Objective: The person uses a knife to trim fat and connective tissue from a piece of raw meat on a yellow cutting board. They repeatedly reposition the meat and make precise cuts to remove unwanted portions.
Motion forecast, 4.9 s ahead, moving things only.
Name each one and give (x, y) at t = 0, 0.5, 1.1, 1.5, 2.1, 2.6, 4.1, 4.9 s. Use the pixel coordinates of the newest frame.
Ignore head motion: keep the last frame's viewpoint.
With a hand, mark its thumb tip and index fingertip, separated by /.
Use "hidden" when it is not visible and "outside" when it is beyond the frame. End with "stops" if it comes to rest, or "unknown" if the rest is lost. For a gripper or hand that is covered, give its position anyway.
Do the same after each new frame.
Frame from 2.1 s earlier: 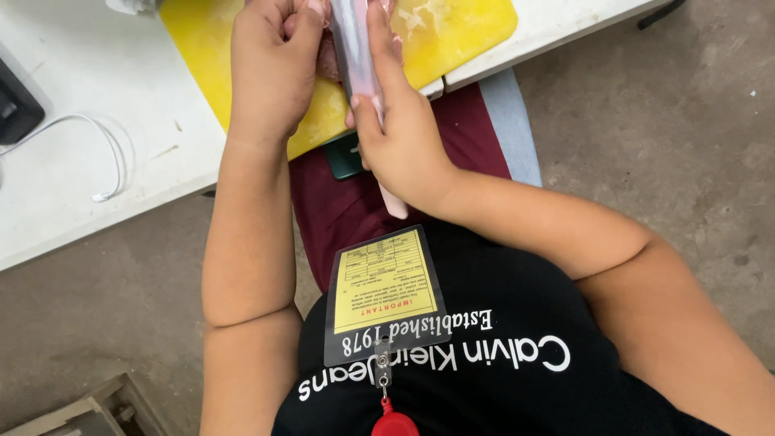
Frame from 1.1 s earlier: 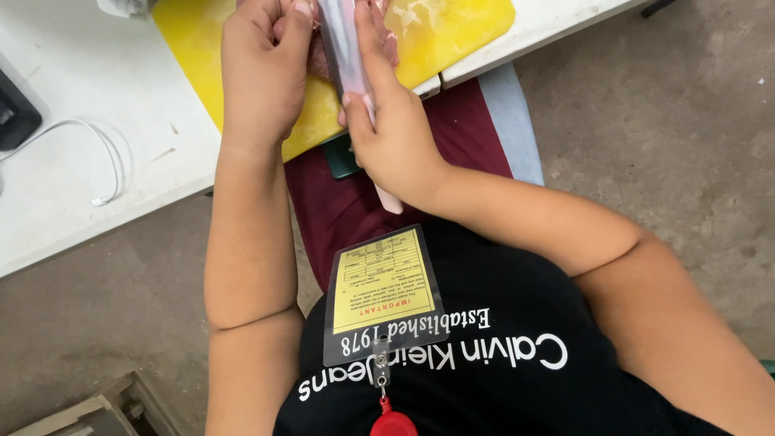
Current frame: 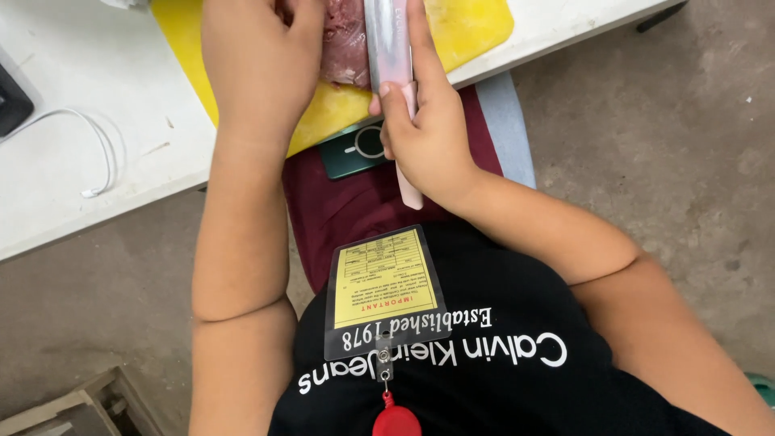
pink-handled kitchen knife: (392, 63) (380, 75) (369, 77) (371, 62) (369, 56) (373, 60) (371, 96) (379, 86)
piece of raw meat: (345, 34) (336, 36) (335, 29) (339, 23) (336, 25) (335, 21) (322, 30) (326, 30)
left hand: outside/(286, 34) outside outside/(305, 34) outside/(304, 29) outside/(311, 26) outside/(303, 26) (306, 8)/outside (308, 10)/(306, 2)
right hand: (390, 89)/(421, 4) (383, 103)/(402, 16) (373, 105)/(383, 13) (375, 91)/outside (374, 80)/outside (382, 90)/outside (382, 126)/(379, 37) (389, 112)/(379, 13)

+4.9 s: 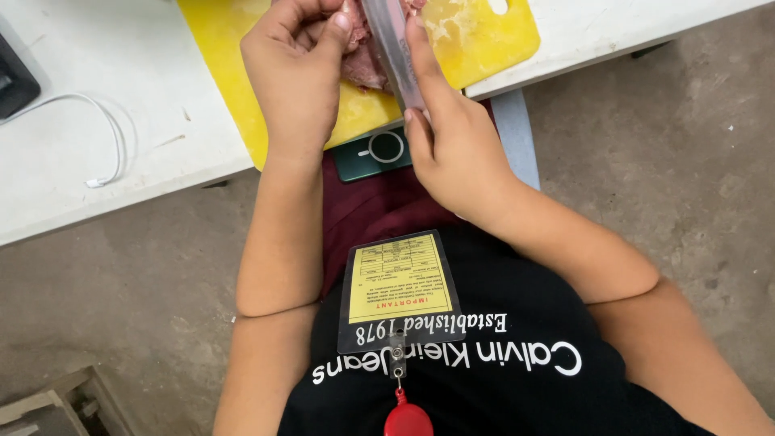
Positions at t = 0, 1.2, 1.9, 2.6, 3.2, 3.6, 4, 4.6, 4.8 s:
pink-handled kitchen knife: (408, 90) (400, 94) (407, 106) (408, 103) (402, 89) (397, 76) (409, 94) (395, 99) (399, 97)
left hand: (345, 14)/(345, 6) (341, 15)/(338, 9) (340, 20)/(332, 15) (340, 27)/(331, 22) (334, 32)/(321, 26) (331, 42)/(322, 24) (317, 33)/(317, 28) (320, 10)/(322, 35) (330, 11)/(337, 35)
right hand: (415, 116)/(415, 20) (413, 132)/(400, 47) (425, 140)/(413, 50) (421, 133)/(410, 44) (415, 121)/(401, 27) (412, 104)/(399, 14) (418, 118)/(415, 30) (410, 134)/(399, 53) (417, 131)/(403, 51)

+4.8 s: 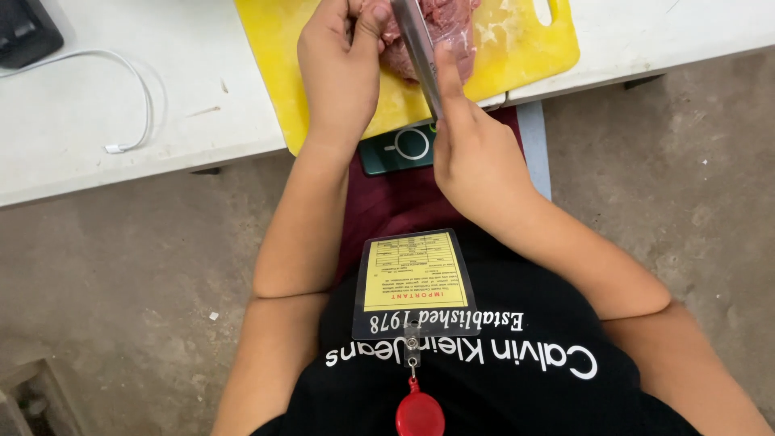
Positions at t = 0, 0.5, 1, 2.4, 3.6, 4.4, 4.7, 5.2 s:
pink-handled kitchen knife: (432, 94) (444, 93) (436, 76) (435, 84) (451, 88) (442, 96) (456, 123) (450, 101)
left hand: (377, 4)/(381, 28) (381, 16)/(388, 30) (390, 23)/(397, 37) (394, 33)/(384, 47) (380, 34)/(376, 42) (385, 28)/(382, 44) (378, 26)/(374, 41) (379, 29)/(376, 45)
right hand: (445, 129)/(442, 50) (451, 124)/(457, 40) (448, 106)/(447, 21) (449, 116)/(436, 34) (462, 119)/(458, 41) (455, 128)/(445, 52) (470, 154)/(459, 84) (465, 138)/(449, 64)

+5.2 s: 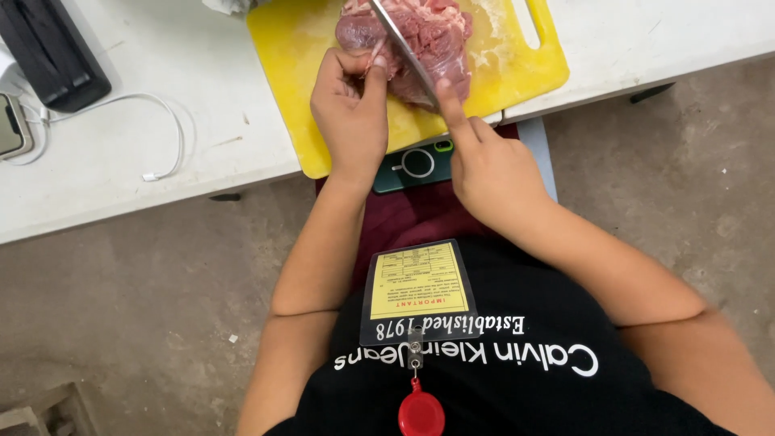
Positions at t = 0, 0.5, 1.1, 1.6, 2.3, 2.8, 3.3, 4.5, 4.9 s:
pink-handled kitchen knife: (446, 119) (444, 118) (441, 112) (451, 125) (431, 124) (433, 129) (436, 117) (483, 89) (501, 86)
piece of raw meat: (407, 44) (407, 47) (407, 47) (406, 41) (406, 42) (407, 42) (408, 38) (386, 43) (380, 52)
left hand: (376, 58)/(373, 72) (375, 60)/(370, 72) (375, 60)/(368, 74) (377, 49)/(375, 47) (369, 45)/(376, 64) (359, 41)/(369, 66) (341, 46)/(351, 65) (420, 116)/(428, 97) (340, 66)/(357, 38)
right hand: (463, 152)/(442, 85) (463, 153)/(443, 86) (462, 146)/(444, 75) (461, 156)/(455, 76) (443, 157)/(434, 82) (446, 166)/(438, 85) (451, 149)/(439, 73) (487, 119)/(501, 45) (505, 116)/(525, 39)

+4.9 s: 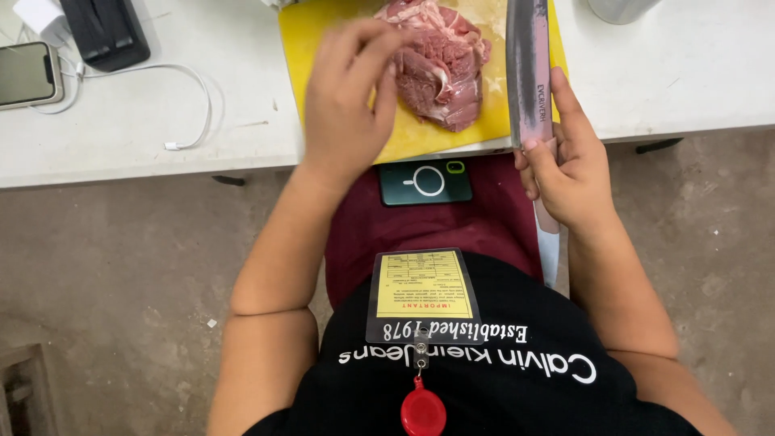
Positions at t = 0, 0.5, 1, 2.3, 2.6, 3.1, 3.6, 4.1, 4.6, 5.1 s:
pink-handled kitchen knife: (533, 111) (550, 113) (599, 104) (467, 70) (486, 73) (558, 72) (531, 54) (579, 71) (705, 74) (568, 83)
piece of raw meat: (434, 61) (436, 73) (426, 83) (411, 69) (413, 69) (419, 67) (417, 58) (420, 61) (410, 64) (407, 63)
left hand: (393, 69)/(416, 44) (439, 61)/(438, 66) (452, 63)/(466, 72) (424, 118)/(415, 145) (418, 119)/(412, 148) (415, 121)/(407, 152) (412, 121)/(406, 149) (412, 121)/(404, 152) (407, 127)/(384, 138) (371, 119)/(372, 128)
right hand: (532, 140)/(561, 72) (546, 142)/(581, 74) (593, 142)/(627, 70) (480, 53)/(428, 47) (492, 52)/(450, 53) (552, 61)/(511, 49) (534, 37)/(491, 34) (584, 59)/(529, 52) (727, 68)/(684, 36) (589, 107)/(585, 68)

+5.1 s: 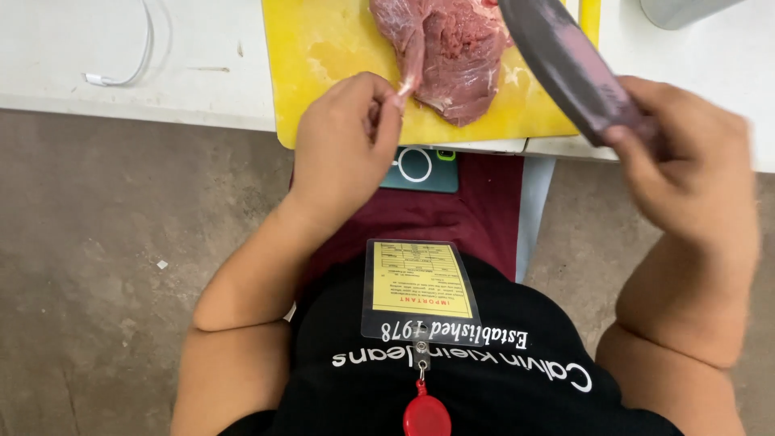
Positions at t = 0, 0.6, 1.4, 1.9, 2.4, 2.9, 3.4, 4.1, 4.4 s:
pink-handled kitchen knife: (596, 97) (438, 96) (460, 131) (642, 106) (665, 83) (677, 89) (616, 100) (635, 89) (632, 80)
piece of raw meat: (446, 44) (456, 36) (467, 55) (464, 54) (490, 29) (453, 44) (457, 48) (454, 60) (458, 58)
small scrap of fat and sinew: hidden (389, 72) (386, 79) hidden hidden hidden (308, 26) (308, 26) hidden
left hand: (396, 100)/(392, 110) (373, 88)/(358, 104) (373, 80)/(361, 94) (407, 90)/(459, 24) (465, 30)/(492, 44) outside/(423, 1) outside (431, 23)/(424, 14) (414, 27)/(416, 18)
right hand: (612, 125)/(615, 86) (469, 144)/(437, 60) (494, 169)/(456, 96) (640, 143)/(675, 65) (654, 115)/(713, 40) (663, 122)/(725, 47) (611, 139)/(645, 70) (636, 123)/(644, 103) (615, 118)/(632, 95)

